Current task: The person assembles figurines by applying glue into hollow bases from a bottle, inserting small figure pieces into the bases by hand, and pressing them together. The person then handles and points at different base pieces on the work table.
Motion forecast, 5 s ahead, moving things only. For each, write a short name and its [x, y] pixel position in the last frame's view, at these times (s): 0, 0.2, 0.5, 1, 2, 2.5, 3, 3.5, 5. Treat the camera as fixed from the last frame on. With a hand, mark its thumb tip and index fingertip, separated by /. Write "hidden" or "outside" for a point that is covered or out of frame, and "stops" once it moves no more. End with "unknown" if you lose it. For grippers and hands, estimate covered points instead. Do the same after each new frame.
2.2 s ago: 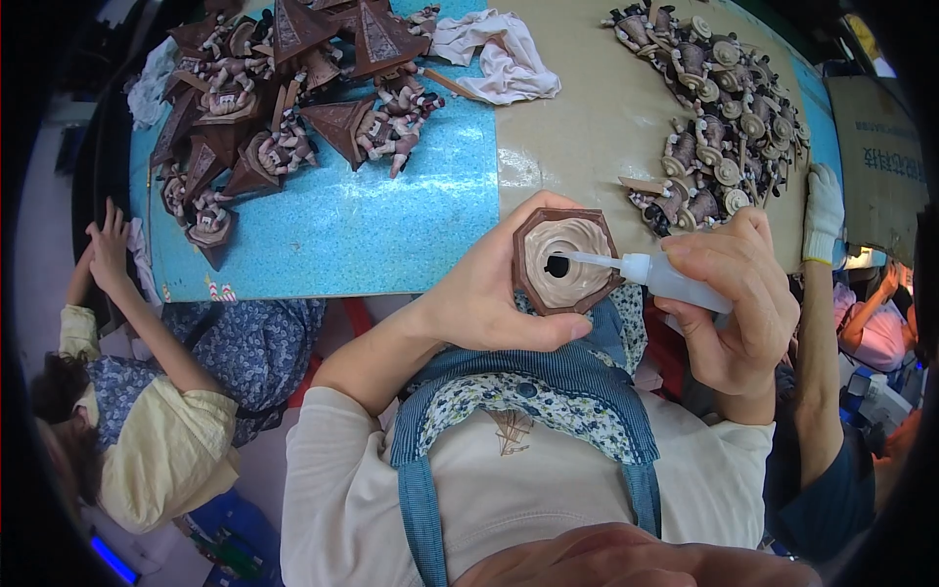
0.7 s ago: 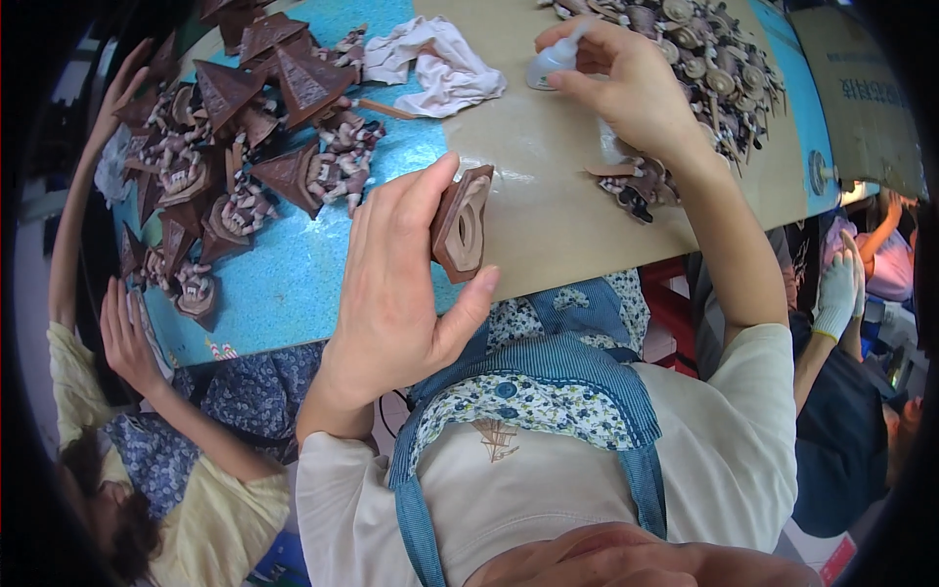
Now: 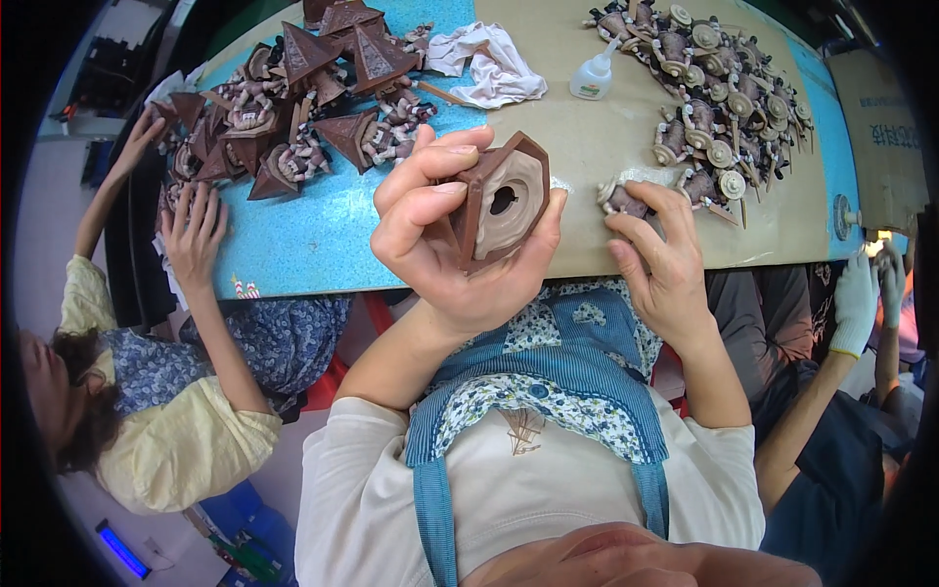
translucent glue bottle: [591, 78] [591, 78] [591, 78] [591, 78] [591, 78] [591, 78] [591, 78] [591, 78] [673, 239]
brown hollow pointed base: [499, 201] [488, 208] [445, 203] [478, 168] [600, 281] [601, 252] [577, 240] [501, 221] [355, 149]
small figure piece: [628, 200] [623, 204] [618, 222] [662, 203] [621, 290] [632, 254] [612, 229] [556, 211] [401, 133]
left hand: [564, 200]/[460, 191] [552, 189]/[426, 203] [527, 166]/[373, 212] [506, 229]/[449, 124] [615, 330]/[617, 235] [627, 310]/[615, 212] [604, 300]/[596, 208] [508, 265]/[527, 170] [596, 304]/[577, 204]
right hand: [612, 246]/[622, 219] [628, 226]/[660, 191] [610, 237]/[635, 198] [636, 246]/[654, 180] [624, 302]/[620, 274] [620, 284]/[620, 244] [618, 261]/[594, 207] [660, 187]/[622, 133] [665, 263]/[675, 213]

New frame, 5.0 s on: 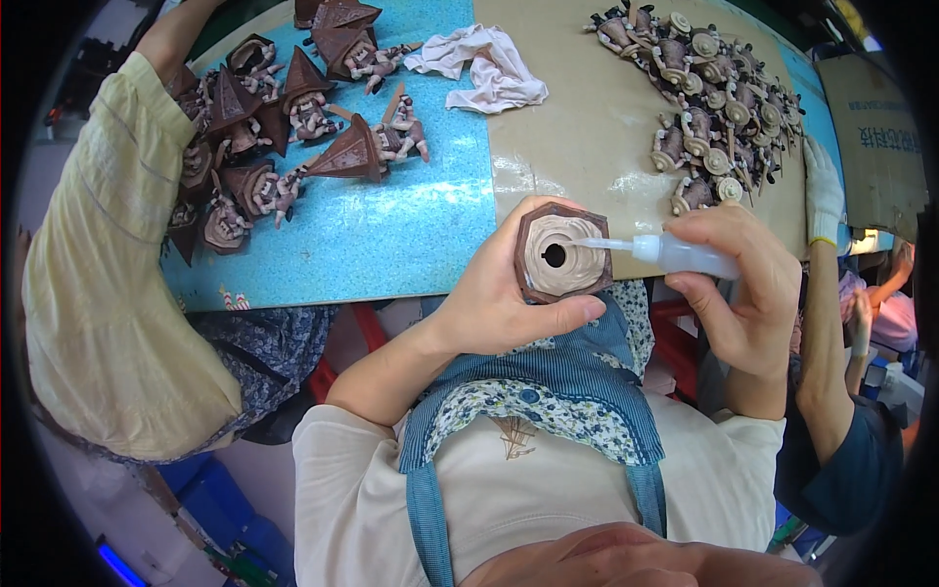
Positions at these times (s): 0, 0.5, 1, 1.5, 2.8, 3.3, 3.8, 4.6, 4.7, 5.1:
translucent glue bottle: [682, 255] [675, 282] [694, 200] [585, 100] [576, 104] stops
brown hollow pointed base: [562, 255] [570, 263] [550, 250] [501, 192] [478, 189] [554, 241] [550, 236] [582, 289] [584, 289] [579, 273]
small figure piece: [701, 194] [701, 194] hidden hidden [646, 237] [648, 258] [659, 247] [599, 306] [599, 307] [612, 254]
left hand: [601, 315]/[581, 213] [609, 324]/[590, 226] [586, 311]/[556, 211] [515, 247]/[488, 139] [557, 222]/[432, 151] [609, 302]/[570, 197] [599, 308]/[563, 194] [600, 335]/[604, 245] [602, 340]/[609, 250] [610, 342]/[618, 236]
right hand: [670, 275]/[683, 228] [661, 299]/[673, 255] [681, 218]/[690, 167] [586, 119]/[586, 84] [636, 253]/[664, 206] [624, 290]/[647, 236] [638, 268]/[647, 226] [606, 313]/[598, 287] [602, 315]/[595, 292] [621, 278]/[597, 234]

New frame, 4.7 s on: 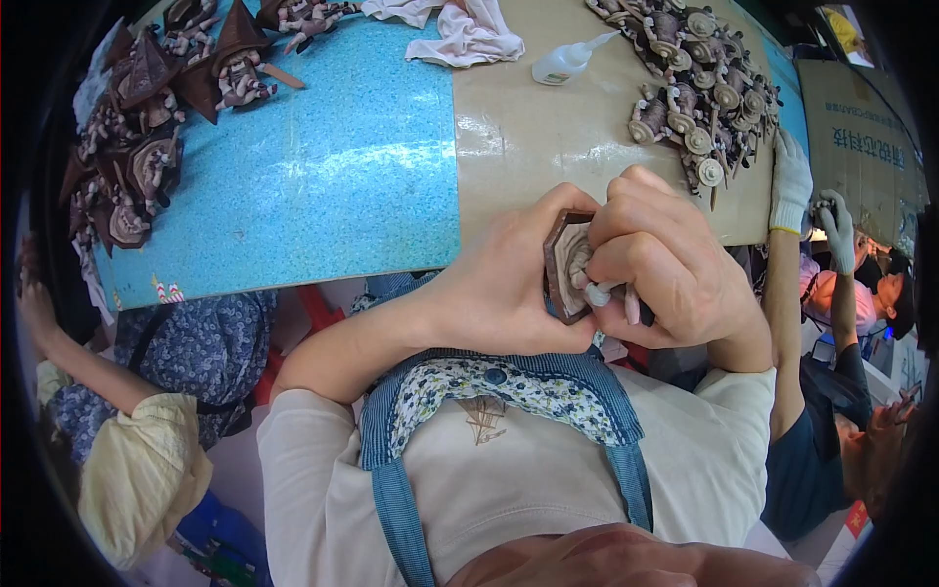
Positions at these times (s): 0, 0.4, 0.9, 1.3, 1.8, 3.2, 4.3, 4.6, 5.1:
translucent glue bottle: [562, 63] [562, 63] [562, 63] [568, 66] [588, 89] [668, 256] [449, 219] [336, 209] [317, 208]
brown hollow pointed base: [569, 266] [568, 248] [528, 208] [189, 27] hidden hidden hidden hidden hidden
small figure piece: [605, 288] [612, 226] [580, 202] outside hidden hidden hidden hidden hidden
brown hollow pointed base: hidden hidden hidden hidden hidden [543, 223] [272, 191] [243, 196] [237, 195]
left hand: [591, 321]/[596, 223] [608, 324]/[606, 208] [566, 247]/[534, 150] [231, 37]/outside outside [587, 288]/[550, 175] [334, 200]/[246, 161] [289, 197]/[217, 178] [281, 193]/[213, 177]
right hand: [595, 294]/[599, 271] [619, 254]/[605, 205] [588, 234]/[596, 158] [550, 82]/[571, 22] [579, 101]/[583, 71] [642, 267]/[661, 225] [432, 234]/[431, 180] [336, 216]/[322, 175] [320, 215]/[305, 174]

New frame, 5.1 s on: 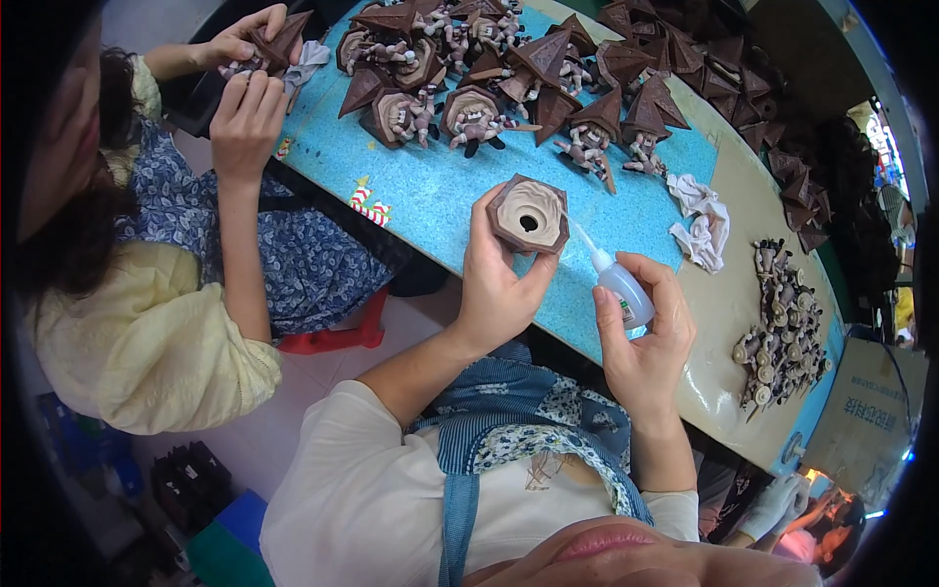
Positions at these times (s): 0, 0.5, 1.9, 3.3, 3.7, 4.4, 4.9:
translucent glue bottle: [624, 293] [605, 281] [729, 301] stops
brown hollow pointed base: [528, 216] [529, 219] [697, 288] [680, 213] [687, 227] [586, 182] [546, 158]
small figure piece: hidden hidden hidden [768, 379] [700, 379] stops
left hand: [563, 248]/[518, 184] [560, 250]/[518, 187] [706, 305]/[715, 264] [719, 250]/[677, 167] [741, 276]/[680, 169] [629, 203]/[594, 158] [601, 184]/[551, 137]
right hand: [603, 293]/[622, 265] [584, 281]/[604, 251] [717, 326]/[743, 309] [757, 369]/[775, 374] [684, 387]/[703, 388] [699, 378]/[713, 368] [700, 377]/[711, 366]

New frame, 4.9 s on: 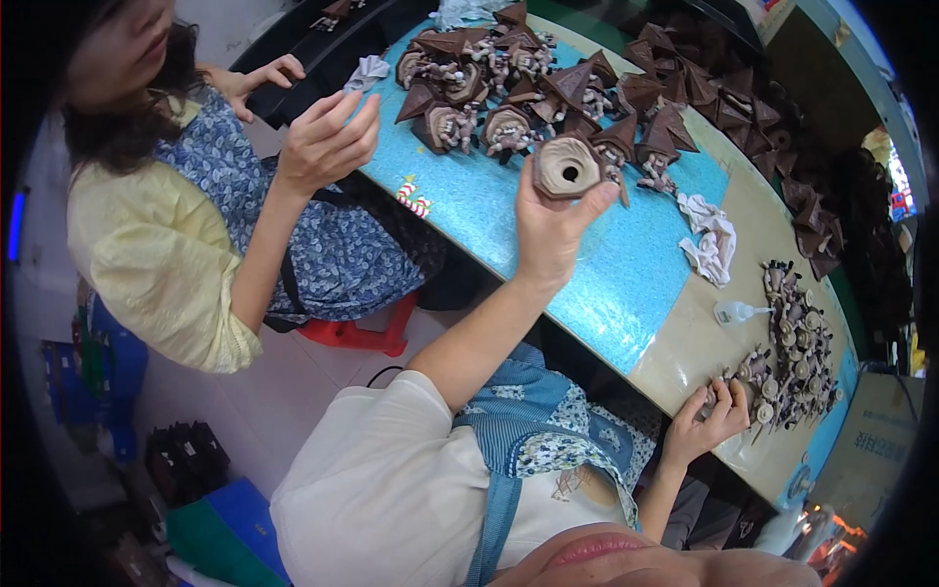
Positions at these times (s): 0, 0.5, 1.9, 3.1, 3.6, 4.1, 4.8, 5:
brown hollow pointed base: [566, 167] [537, 160] [537, 182] [605, 154] [625, 78] [652, 97] [675, 315] [663, 344]
left hand: [611, 191]/[572, 151] [586, 175]/[552, 141] [587, 200]/[554, 157] [640, 206]/[631, 160] [655, 119]/[644, 90] [672, 140]/[666, 106] [679, 369]/[686, 314] [674, 392]/[679, 343]

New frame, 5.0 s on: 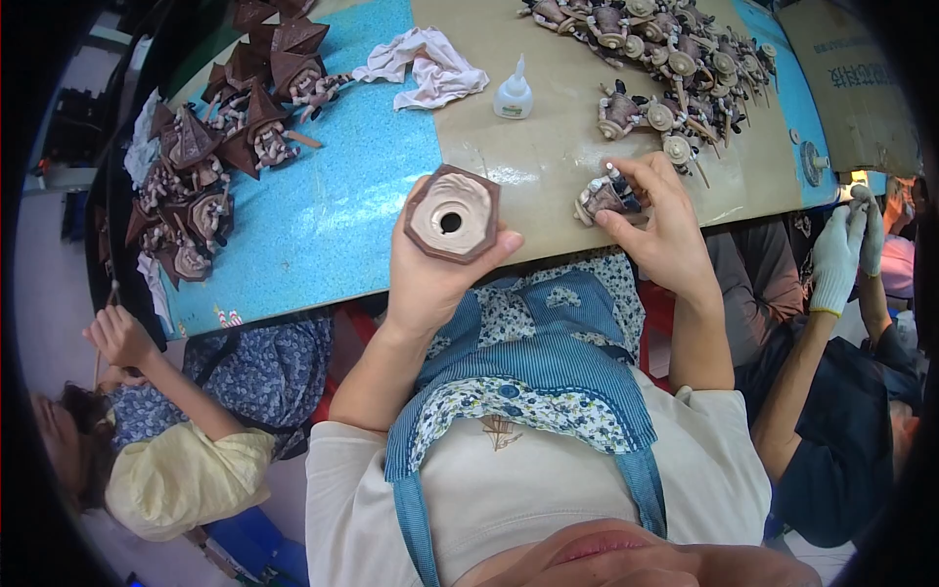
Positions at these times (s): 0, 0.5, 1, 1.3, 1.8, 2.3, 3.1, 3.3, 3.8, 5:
brown hollow pointed base: [452, 214] [509, 248] [513, 275] [546, 269] [553, 281] [553, 283] [539, 266] [548, 296] [538, 268] [533, 261]
small figure piece: [609, 197] [611, 236] [604, 283] [581, 264] [568, 299] [564, 297] [562, 260] [560, 292] [542, 263] [521, 252]
left hand: [518, 242]/[474, 191] [560, 311]/[521, 212] [561, 340]/[541, 227] [584, 339]/[566, 230] [583, 330]/[563, 243] [584, 331]/[569, 250] [570, 325]/[570, 243] [567, 328]/[575, 250] [558, 291]/[544, 228] [546, 299]/[545, 237]
right hand: [607, 216]/[618, 163] [598, 263]/[604, 219] [573, 318]/[594, 272] [581, 284]/[572, 255] [585, 319]/[562, 287] [570, 302]/[550, 284] [552, 316]/[540, 253] [532, 310]/[499, 253] [548, 237]/[504, 154] [530, 243]/[441, 143]

